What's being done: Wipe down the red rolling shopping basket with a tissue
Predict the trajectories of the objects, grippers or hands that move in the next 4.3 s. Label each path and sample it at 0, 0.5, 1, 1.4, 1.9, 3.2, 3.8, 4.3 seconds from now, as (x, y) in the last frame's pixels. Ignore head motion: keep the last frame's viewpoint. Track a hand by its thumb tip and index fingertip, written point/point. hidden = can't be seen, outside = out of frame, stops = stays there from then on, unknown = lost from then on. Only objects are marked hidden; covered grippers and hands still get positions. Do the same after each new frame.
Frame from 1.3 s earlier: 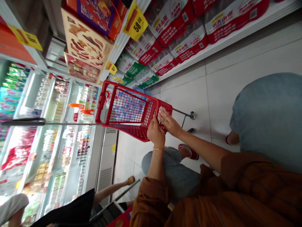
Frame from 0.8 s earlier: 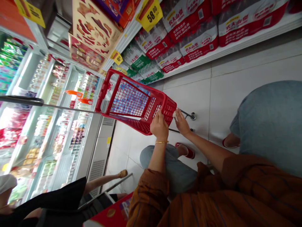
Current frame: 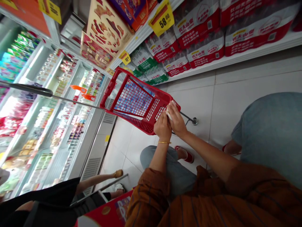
white tissue: (168, 113) (169, 113) (174, 116) (176, 117) (172, 113) (167, 105) (163, 115) (165, 120)
left hand: (167, 117)/(165, 110) (166, 117)/(164, 111) (164, 119)/(162, 114) (164, 120)/(162, 115) (166, 117)/(162, 111) (165, 120)/(164, 117) (162, 126)/(161, 123) (163, 127)/(165, 119)
right hand: (169, 115)/(168, 103) (172, 117)/(170, 108) (177, 121)/(176, 111) (177, 120)/(178, 110) (171, 115)/(172, 104) (165, 104)/(162, 104) (163, 118)/(158, 115) (168, 126)/(162, 118)

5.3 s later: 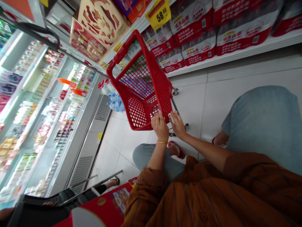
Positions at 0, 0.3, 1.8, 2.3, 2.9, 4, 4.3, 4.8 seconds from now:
red rolling shopping basket: (143, 90) (144, 89) (142, 91) (138, 94) (139, 99) (139, 98) (138, 100) (137, 101)
white tissue: (172, 115) (166, 113) (163, 108) (158, 99) (153, 103) (150, 119) (151, 113) (150, 107)
left hand: (163, 118)/(160, 111) (164, 118)/(160, 110) (161, 117)/(160, 110) (160, 119)/(160, 113) (156, 124)/(156, 120) (151, 127)/(149, 120) stops
right hand: (171, 119)/(170, 111) (165, 119)/(162, 109) (163, 113)/(158, 107) (157, 104)/(152, 103) (156, 110)/(151, 113) (154, 119)/(145, 120) (155, 115)/(147, 114) (153, 109)/(146, 107)

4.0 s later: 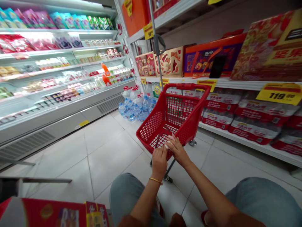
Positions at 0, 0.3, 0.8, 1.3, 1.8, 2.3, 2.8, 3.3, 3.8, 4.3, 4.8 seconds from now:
red rolling shopping basket: (171, 122) (169, 123) (168, 123) (169, 124) (171, 122) (172, 121) (174, 120) (177, 119) (181, 118) (180, 119) (183, 120)
white tissue: (168, 145) (172, 140) (174, 135) (168, 144) (174, 135) (169, 146) (172, 138) (171, 149) (169, 150) (170, 155) (171, 145)
right hand: (171, 148)/(164, 143) (173, 144)/(168, 139) (175, 138)/(171, 133) (170, 149)/(165, 143) (175, 139)/(171, 133) (169, 150)/(165, 143) (173, 142)/(169, 136) (169, 151)/(170, 142) (167, 155)/(168, 147) (169, 159)/(169, 151) (165, 153)/(166, 144)

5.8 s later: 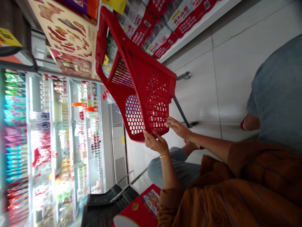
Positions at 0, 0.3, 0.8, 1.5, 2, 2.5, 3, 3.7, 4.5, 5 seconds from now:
red rolling shopping basket: (140, 88) (140, 87) (139, 88) (138, 87) (137, 88) (136, 89) (135, 90) (132, 91) (130, 98) (127, 103)
white tissue: (168, 122) (152, 120) (158, 117) (163, 118) (153, 117) (163, 118) (149, 114) (141, 118) (141, 120) (140, 125)
left hand: (154, 132)/(144, 129) (153, 132)/(143, 129) (153, 132)/(144, 129) (152, 132)/(145, 128) (152, 133)/(145, 129) (151, 131)/(144, 127) (150, 129)/(144, 118) (148, 131)/(142, 119) (146, 135)/(141, 124) (146, 138)/(141, 127)
right hand: (171, 128)/(165, 123) (154, 131)/(148, 126) (161, 128)/(154, 124) (165, 124)/(162, 116) (155, 129)/(148, 124) (167, 123)/(160, 117) (151, 127)/(144, 122) (149, 122)/(139, 120) (148, 122)/(137, 121) (148, 128)/(138, 130)

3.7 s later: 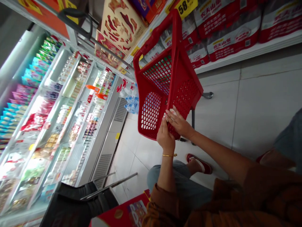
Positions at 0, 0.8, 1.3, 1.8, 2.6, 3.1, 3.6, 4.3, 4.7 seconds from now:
red rolling shopping basket: (167, 88) (163, 93) (158, 97) (158, 98) (156, 102) (155, 105) (156, 103) stops
white tissue: (167, 115) (166, 117) (161, 122) (167, 105) (165, 118) (169, 103) (166, 114) (167, 106) (170, 100)
left hand: (166, 131)/(165, 117) (162, 135)/(162, 122) (162, 138)/(162, 125) (162, 140)/(162, 126) (165, 133)/(162, 126) stops
right hand: (171, 123)/(165, 116) (171, 123)/(164, 117) (168, 128)/(158, 126) (171, 113)/(162, 111) (169, 129)/(160, 127) (170, 111)/(163, 109) (168, 123)/(160, 119) (172, 113)/(162, 113) (171, 110)/(163, 106)

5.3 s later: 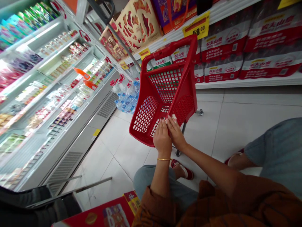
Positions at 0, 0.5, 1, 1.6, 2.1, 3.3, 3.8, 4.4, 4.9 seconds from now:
red rolling shopping basket: (165, 96) (168, 94) (171, 95) (174, 95) stops
white tissue: (173, 117) (173, 123) (174, 128) (171, 123) (172, 125) (172, 124) (176, 126) (178, 131) (169, 122)
right hand: (168, 130)/(167, 121) (170, 134)/(166, 128) (174, 136)/(169, 130) (165, 134)/(164, 125) (171, 134)/(170, 126) (170, 133)/(166, 127) (174, 134)/(174, 126) (177, 138)/(174, 132) (167, 129)/(165, 121)

